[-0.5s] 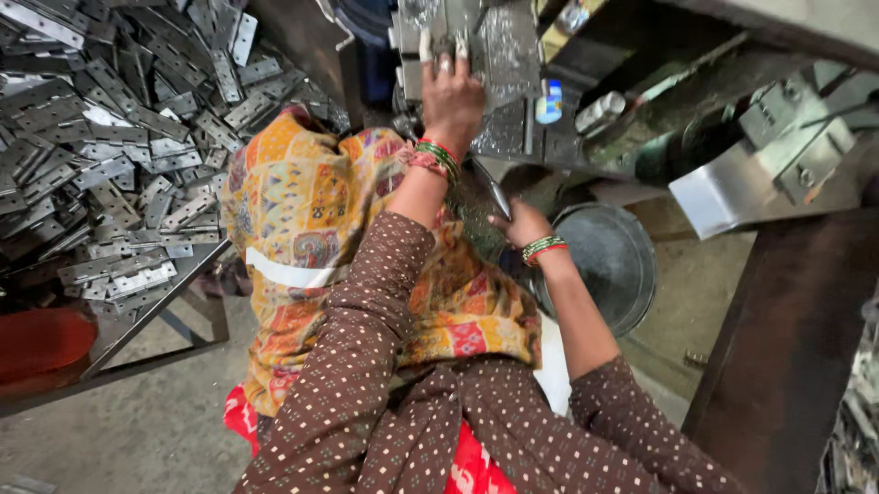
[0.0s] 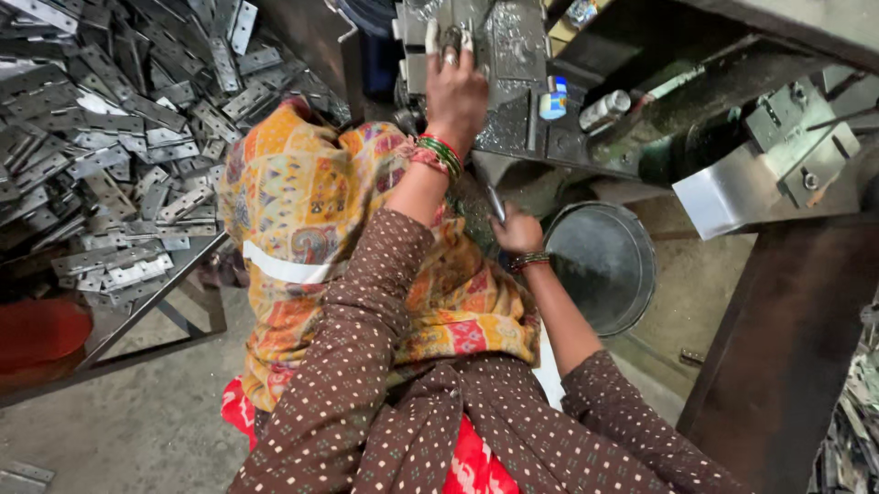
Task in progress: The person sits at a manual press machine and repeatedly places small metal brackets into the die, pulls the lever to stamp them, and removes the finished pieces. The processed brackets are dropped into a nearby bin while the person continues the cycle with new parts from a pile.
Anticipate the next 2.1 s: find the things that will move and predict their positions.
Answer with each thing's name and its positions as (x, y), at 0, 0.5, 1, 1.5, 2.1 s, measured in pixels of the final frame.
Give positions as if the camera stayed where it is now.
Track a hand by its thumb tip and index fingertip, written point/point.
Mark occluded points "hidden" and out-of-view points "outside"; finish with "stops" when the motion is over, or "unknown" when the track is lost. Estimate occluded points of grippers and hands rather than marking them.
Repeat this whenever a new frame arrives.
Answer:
metal press lever handle: (493, 200) (499, 202) (507, 183) (509, 187) (508, 192)
small flat metal bracket: (450, 29) (456, 10) (454, 4) (459, 6) hidden
left hand: (472, 94)/(469, 90) (482, 61)/(479, 63) (479, 76)/(475, 75) (478, 72)/(475, 72) (482, 57)/(480, 58)
right hand: (488, 223)/(505, 218) (497, 213)/(514, 216) (502, 210)/(521, 205) stops

